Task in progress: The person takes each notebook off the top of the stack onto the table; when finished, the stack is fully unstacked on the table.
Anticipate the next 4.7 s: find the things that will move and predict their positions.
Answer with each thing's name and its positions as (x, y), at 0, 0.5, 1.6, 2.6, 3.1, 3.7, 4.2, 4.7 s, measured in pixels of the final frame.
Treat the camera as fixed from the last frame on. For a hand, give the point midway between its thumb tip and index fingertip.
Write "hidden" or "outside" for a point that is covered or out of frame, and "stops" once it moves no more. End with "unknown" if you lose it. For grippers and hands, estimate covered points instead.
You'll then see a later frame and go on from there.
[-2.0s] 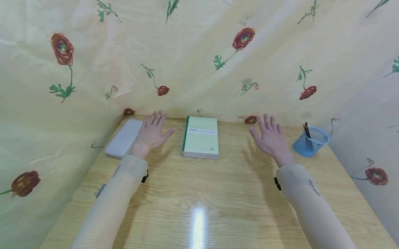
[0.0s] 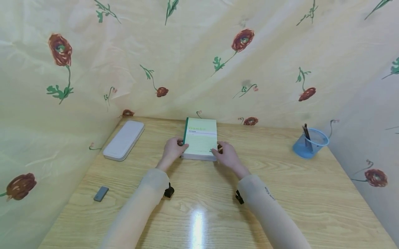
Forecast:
green notebook: (201, 137) (200, 136) (169, 134) (164, 139) stops
left hand: (192, 143) (191, 142) (159, 141) (152, 144) (153, 145) (153, 146) (167, 139) (188, 142)

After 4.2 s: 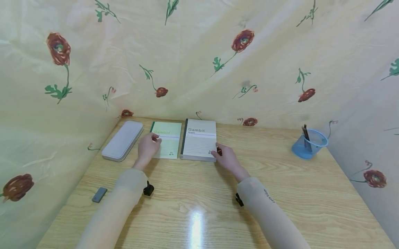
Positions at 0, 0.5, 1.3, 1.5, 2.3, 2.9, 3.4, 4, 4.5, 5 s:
gray notebook: (200, 138) (200, 138) (200, 138) (201, 138) (206, 138) (223, 137) (235, 139) stops
left hand: (166, 139) (187, 143) (190, 145) stops
right hand: (221, 148) (220, 147) (220, 150) (219, 153) (227, 149) (244, 145) (256, 148) (257, 155) (259, 154) (241, 142)

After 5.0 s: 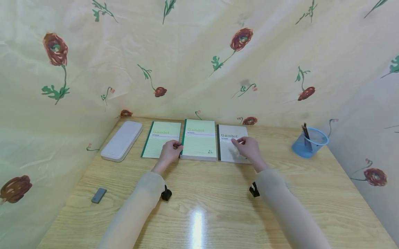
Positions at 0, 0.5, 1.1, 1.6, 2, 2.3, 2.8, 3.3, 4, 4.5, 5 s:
green notebook: (200, 138) (200, 138) (198, 138) (200, 138) (208, 139) (218, 138) (246, 139) (269, 143) (271, 146) stops
right hand: (241, 142) (219, 145) (218, 146) (222, 146) (229, 143) (238, 143) (268, 142) (293, 147) (297, 150) (294, 152) (292, 153)

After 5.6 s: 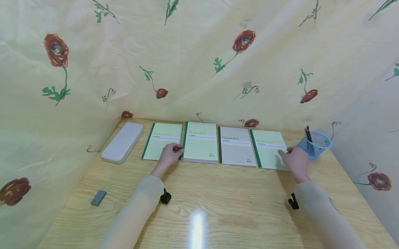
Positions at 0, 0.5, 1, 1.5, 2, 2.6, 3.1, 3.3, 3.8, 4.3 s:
green notebook: (201, 141) (201, 141) (201, 141) (201, 141) (201, 141) (202, 142) (212, 143) (218, 145) (237, 155) (264, 172)
right hand: (289, 151) (255, 142) (229, 144) (220, 149) (219, 150) (222, 151) (233, 151) (239, 152) (259, 161) (287, 180)

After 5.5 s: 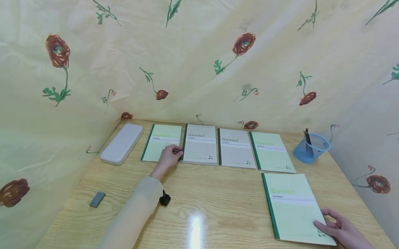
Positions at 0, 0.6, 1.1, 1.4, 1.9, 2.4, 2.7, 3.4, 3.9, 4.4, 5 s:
right hand: (322, 218) (322, 222) (322, 222) (321, 218) (301, 187) (260, 164) (244, 156) (220, 154) stops

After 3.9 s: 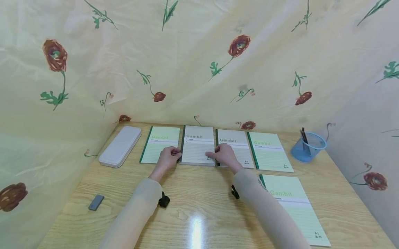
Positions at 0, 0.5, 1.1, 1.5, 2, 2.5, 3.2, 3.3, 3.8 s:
gray notebook: (199, 145) (199, 145) (200, 145) (204, 145) (215, 149) (231, 166) (245, 196) (245, 199) (245, 204)
right hand: (217, 155) (217, 156) (218, 155) (224, 151) (236, 156) (253, 175) (267, 207) (267, 210) (268, 216)

